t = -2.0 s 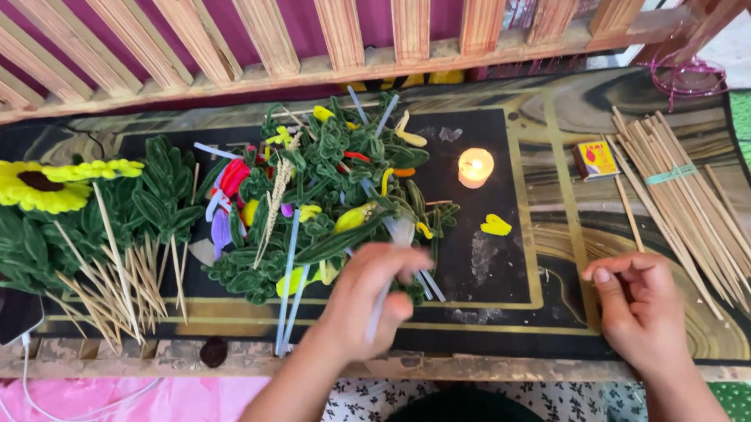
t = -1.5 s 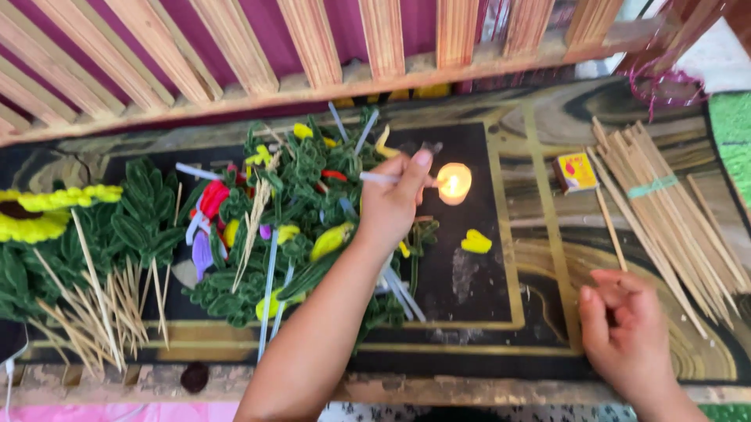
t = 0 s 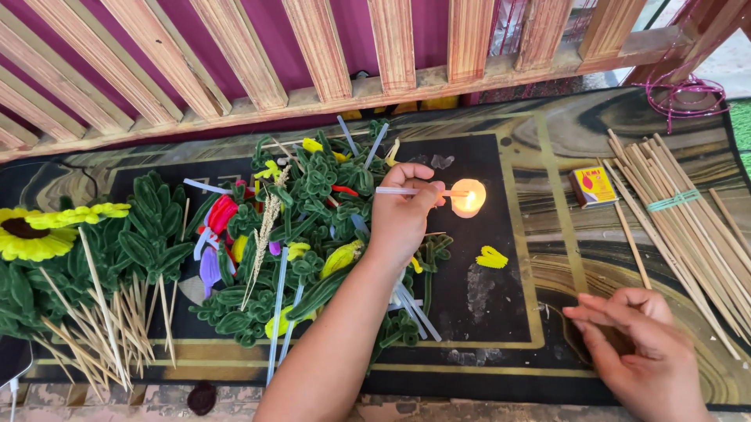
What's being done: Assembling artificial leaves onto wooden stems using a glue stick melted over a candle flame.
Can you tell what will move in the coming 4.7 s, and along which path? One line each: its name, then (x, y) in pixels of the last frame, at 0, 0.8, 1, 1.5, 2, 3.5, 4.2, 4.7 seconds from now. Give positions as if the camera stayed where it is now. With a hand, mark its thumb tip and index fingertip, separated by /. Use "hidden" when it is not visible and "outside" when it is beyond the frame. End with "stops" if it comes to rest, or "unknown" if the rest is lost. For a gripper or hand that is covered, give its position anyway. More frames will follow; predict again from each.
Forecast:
translucent glue stick: (419, 191) (421, 192) (420, 191) (418, 192) (418, 190) (381, 260) (326, 371) (295, 374)
wooden skewer: (632, 246) (632, 246) (632, 246) (632, 246) (632, 246) (556, 354) hidden hidden
left hand: (436, 187)/(430, 176) (438, 187)/(431, 177) (436, 187)/(430, 176) (435, 187)/(428, 176) (431, 185)/(425, 174) (434, 269)/(423, 252) (373, 356)/(359, 345) (341, 351)/(322, 349)
right hand: (586, 336)/(583, 302) (595, 337)/(593, 305) (593, 337)/(590, 300) (583, 327)/(573, 299) (571, 317)/(565, 303) (578, 387)/(552, 333) (696, 352)/(650, 294) unknown

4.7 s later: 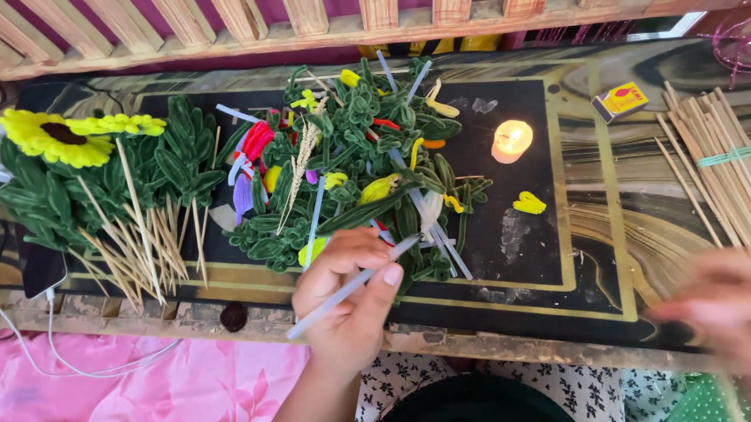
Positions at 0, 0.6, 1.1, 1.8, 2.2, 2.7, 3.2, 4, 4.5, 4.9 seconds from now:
translucent glue stick: (353, 286) (449, 305) (464, 310) (459, 301) (445, 293) (442, 292) (318, 321) (380, 272) (362, 285) (390, 276)
wooden skewer: hidden (549, 312) (546, 313) (541, 311) (534, 319) (527, 320) (575, 298) (535, 300) (523, 302) (527, 311)
green pipe-cleaner leaf: hidden hidden hidden hidden hidden hidden hidden hidden (444, 280) (467, 273)
left hand: (397, 269)/(381, 265) (482, 285)/(481, 283) (488, 288)/(494, 284) (502, 289)/(486, 282) (489, 286)/(473, 290) (477, 281)/(460, 290) (361, 280)/(361, 254) (386, 261)/(385, 253) (423, 281)/(371, 278) (447, 270)/(401, 273)

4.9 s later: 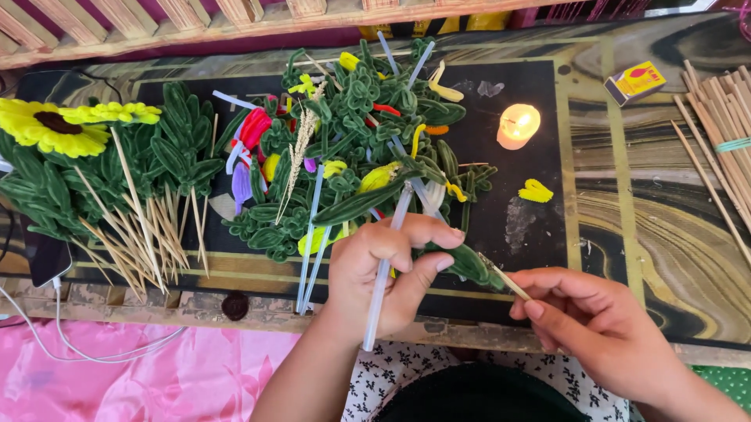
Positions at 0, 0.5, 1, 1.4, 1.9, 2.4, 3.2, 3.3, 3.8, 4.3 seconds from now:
translucent glue stick: (387, 266) (415, 270) (424, 299) (418, 284) (419, 245) (427, 234) (467, 109) (464, 114) (467, 128) (468, 129)
wooden skewer: (530, 301) (539, 293) (555, 292) (609, 299) (630, 298) (652, 302) (648, 221) (625, 209) (609, 220) (605, 228)
green pipe-cleaner leaf: (467, 263) (482, 253) (490, 260) (487, 253) (492, 273) (520, 269) (623, 83) (594, 82) (589, 91) (586, 97)
left hand: (446, 259)/(398, 263) (459, 247)/(426, 265) (468, 257)/(431, 287) (470, 257)/(426, 269) (475, 253)/(436, 242) (485, 230)/(451, 224) (483, 105)/(491, 104) (492, 118)/(495, 111) (492, 136)/(494, 122) (491, 138)/(495, 124)
right hand: (534, 312)/(509, 287) (537, 308)/(518, 283) (514, 293)/(537, 292) (524, 273)/(553, 287) (538, 285)/(570, 294) (573, 287)/(604, 305) (643, 141)/(641, 155) (619, 140)/(606, 143) (611, 161)/(591, 150) (607, 165)/(586, 157)

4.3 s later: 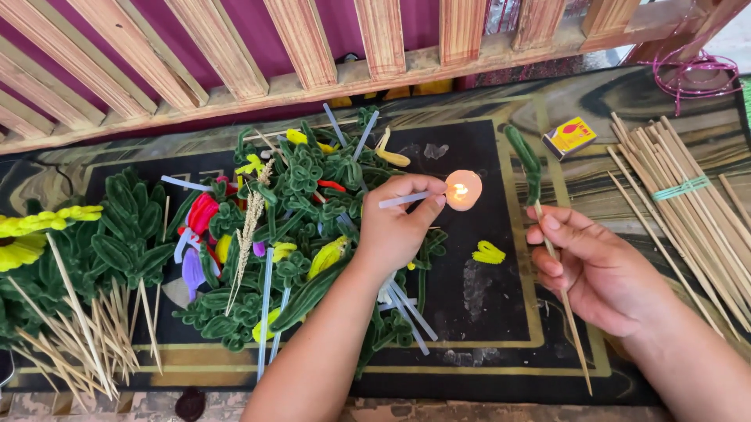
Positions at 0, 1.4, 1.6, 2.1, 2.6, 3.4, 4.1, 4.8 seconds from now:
translucent glue stick: (417, 196) (418, 198) (407, 214) (472, 270) (474, 272) (465, 265) (467, 239) (181, 286)
wooden skewer: (561, 287) (548, 287) (549, 286) (543, 290) (537, 284) (533, 277) (536, 283) (545, 276)
green pipe-cleaner leaf: (524, 158) (493, 165) (492, 165) (481, 166) (477, 155) (479, 151) (488, 152) (503, 149)
left hand: (440, 202)/(442, 190) (440, 203)/(440, 190) (448, 218)/(444, 204) (488, 251)/(494, 251) (497, 262)/(501, 253) (491, 256)/(495, 251) (482, 236)/(483, 228) (236, 225)/(222, 205)
right hand: (554, 224)/(534, 215) (541, 248)/(521, 224) (540, 250)/(519, 230) (535, 255)/(515, 238) (530, 251)/(514, 235) (529, 246)/(516, 235) (531, 242)/(513, 234) (544, 248)/(524, 242)

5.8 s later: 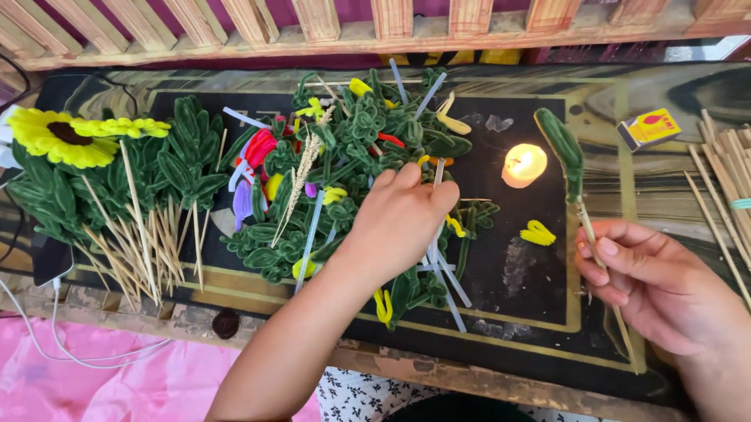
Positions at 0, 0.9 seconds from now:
translucent glue stick: (437, 205) (364, 190)
green pipe-cleaner leaf: (563, 149) (591, 141)
left hand: (437, 212)/(437, 198) (405, 196)/(377, 192)

